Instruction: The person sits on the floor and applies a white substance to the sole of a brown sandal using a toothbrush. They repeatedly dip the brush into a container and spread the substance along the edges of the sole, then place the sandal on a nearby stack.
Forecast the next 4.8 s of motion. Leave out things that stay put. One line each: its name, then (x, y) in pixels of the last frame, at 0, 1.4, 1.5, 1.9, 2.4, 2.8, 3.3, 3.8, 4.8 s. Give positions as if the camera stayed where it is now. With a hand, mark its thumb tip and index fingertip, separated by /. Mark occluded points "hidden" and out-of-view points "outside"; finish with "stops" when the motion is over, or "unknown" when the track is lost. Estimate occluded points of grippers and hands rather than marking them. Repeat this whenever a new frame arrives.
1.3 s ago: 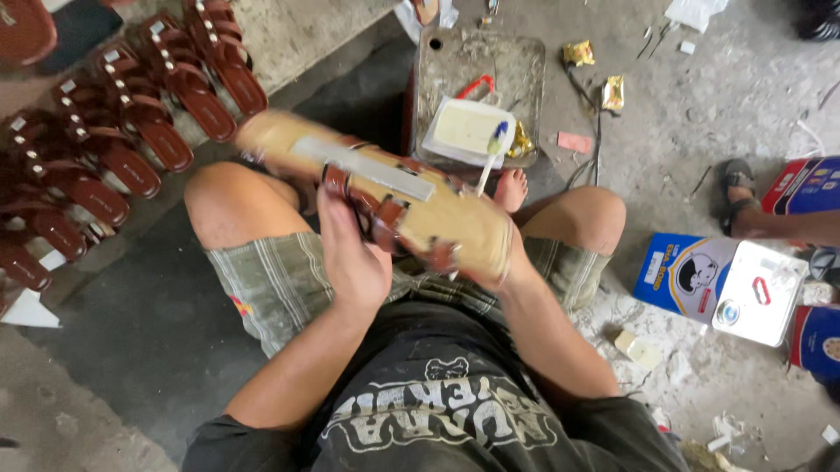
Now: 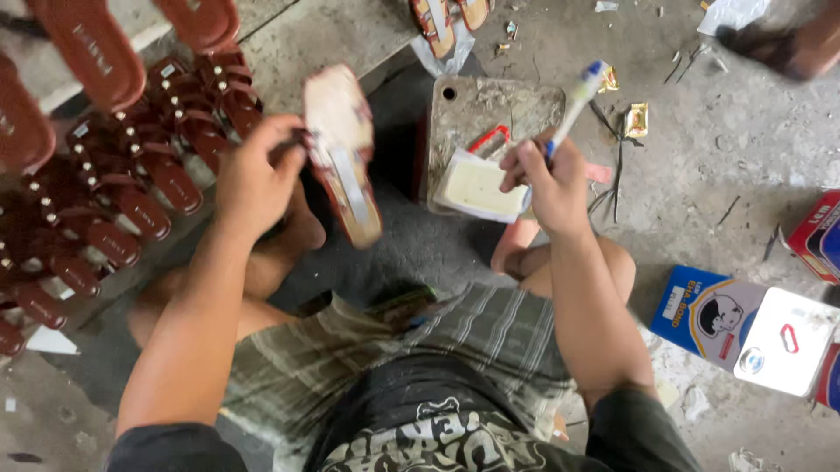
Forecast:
brown strappy sandal with tan sole: (343, 152) (366, 28) (375, 44) stops
brown strappy sandal with tan sole: (236, 87) (236, 87) (236, 87) (236, 87) (185, 62) (370, 175) (474, 245) (370, 339) (382, 326)
blue and white toothbrush: (567, 121) (542, 117) (540, 119) (572, 113) (527, 170) (468, 222) (523, 301) (498, 258) (532, 220)
left hand: (300, 151)/(295, 122) (337, 38)/(332, 11) (335, 38)/(329, 10) (288, 112)/(262, 101) (221, 114)/(215, 80) (398, 273)/(376, 254) (397, 256)/(415, 219) (290, 301)/(360, 271) (415, 350)/(359, 283)
right hand: (524, 142)/(522, 150) (503, 137)/(518, 150) (502, 137)/(517, 150) (533, 135)/(545, 142) (490, 188)/(514, 194) (426, 256)/(443, 258) (479, 324)/(504, 322) (497, 280)/(512, 267) (542, 232)/(539, 215)

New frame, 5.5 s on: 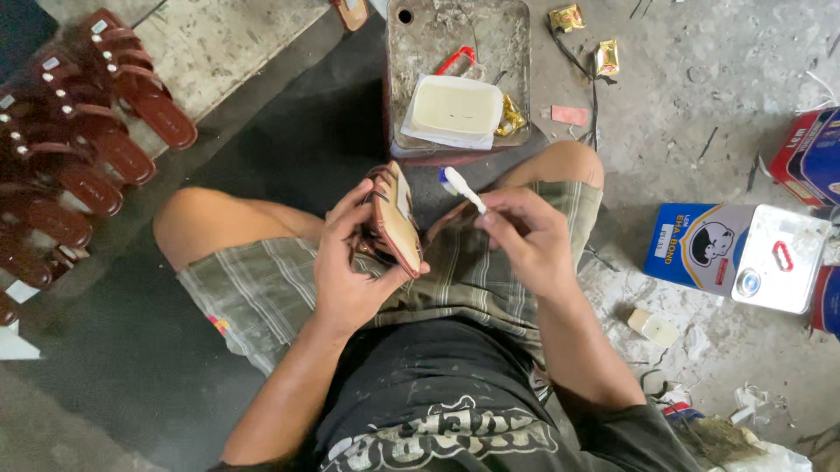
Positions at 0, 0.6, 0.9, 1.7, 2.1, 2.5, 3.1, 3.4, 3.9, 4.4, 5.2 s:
brown strappy sandal with tan sole: (392, 219) (407, 234) (405, 237) (403, 242) (415, 264) (409, 265) (414, 283) (403, 307) (390, 325) (412, 320) (415, 307)
blue and white toothbrush: (475, 201) (465, 250) (468, 251) (464, 276) (469, 272) (472, 294) (480, 267) (480, 241) (476, 254) (533, 240) (506, 107)
left hand: (425, 267)/(372, 206) (434, 298)/(409, 257) (439, 302)/(413, 264) (437, 309)/(416, 271) (440, 325)/(417, 268) (438, 316)/(404, 232) (436, 324)/(412, 218) (412, 308)/(418, 218) (391, 281)/(412, 202) (383, 228)/(436, 205) (372, 230)/(403, 199)
right hand: (489, 216)/(487, 203) (474, 262)/(475, 251) (480, 262)/(479, 252) (475, 283)/(470, 272) (474, 279)/(475, 269) (477, 295)/(482, 284) (486, 271)/(490, 263) (486, 251)/(491, 242) (485, 254)/(489, 249) (538, 250)/(539, 243) (508, 112)/(507, 104)

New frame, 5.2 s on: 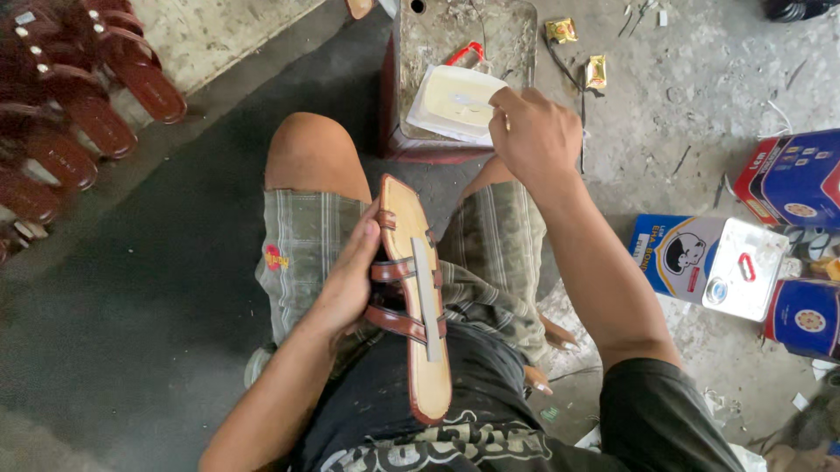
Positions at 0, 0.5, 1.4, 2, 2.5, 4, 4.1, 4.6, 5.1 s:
brown strappy sandal with tan sole: (415, 298) (449, 297) (453, 304) (453, 307) (452, 307) (420, 294) (413, 283) (445, 295) (439, 286)
blue and white toothbrush: (496, 108) (482, 247) (496, 263) (492, 273) (499, 284) (505, 111) (508, 124) (479, 254) (481, 270)
left hand: (368, 222)/(396, 194) (426, 248)/(424, 196) (436, 259)/(434, 201) (431, 258)/(435, 201) (433, 261)/(435, 200) (402, 269)/(387, 202) (392, 262)/(376, 197) (436, 277)/(412, 197) (423, 268)/(390, 193)
right hand: (498, 113)/(496, 105) (493, 252)/(495, 241) (511, 264)/(513, 253) (500, 269)/(505, 263) (504, 282)/(507, 272) (507, 114)/(505, 109) (519, 136)/(518, 129) (486, 260)/(489, 251) (490, 269)/(494, 261)

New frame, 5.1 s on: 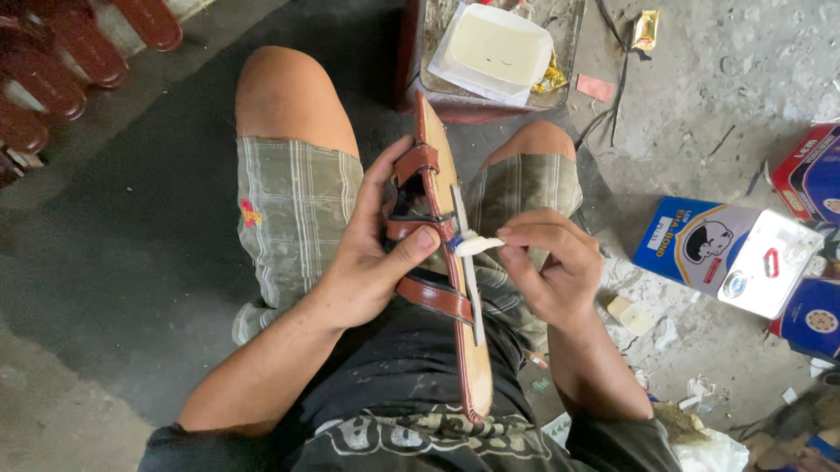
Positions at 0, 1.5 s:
brown strappy sandal with tan sole: (449, 256) (402, 213)
blue and white toothbrush: (496, 243) (483, 257)
left hand: (434, 234)/(406, 143) (384, 245)/(326, 136)

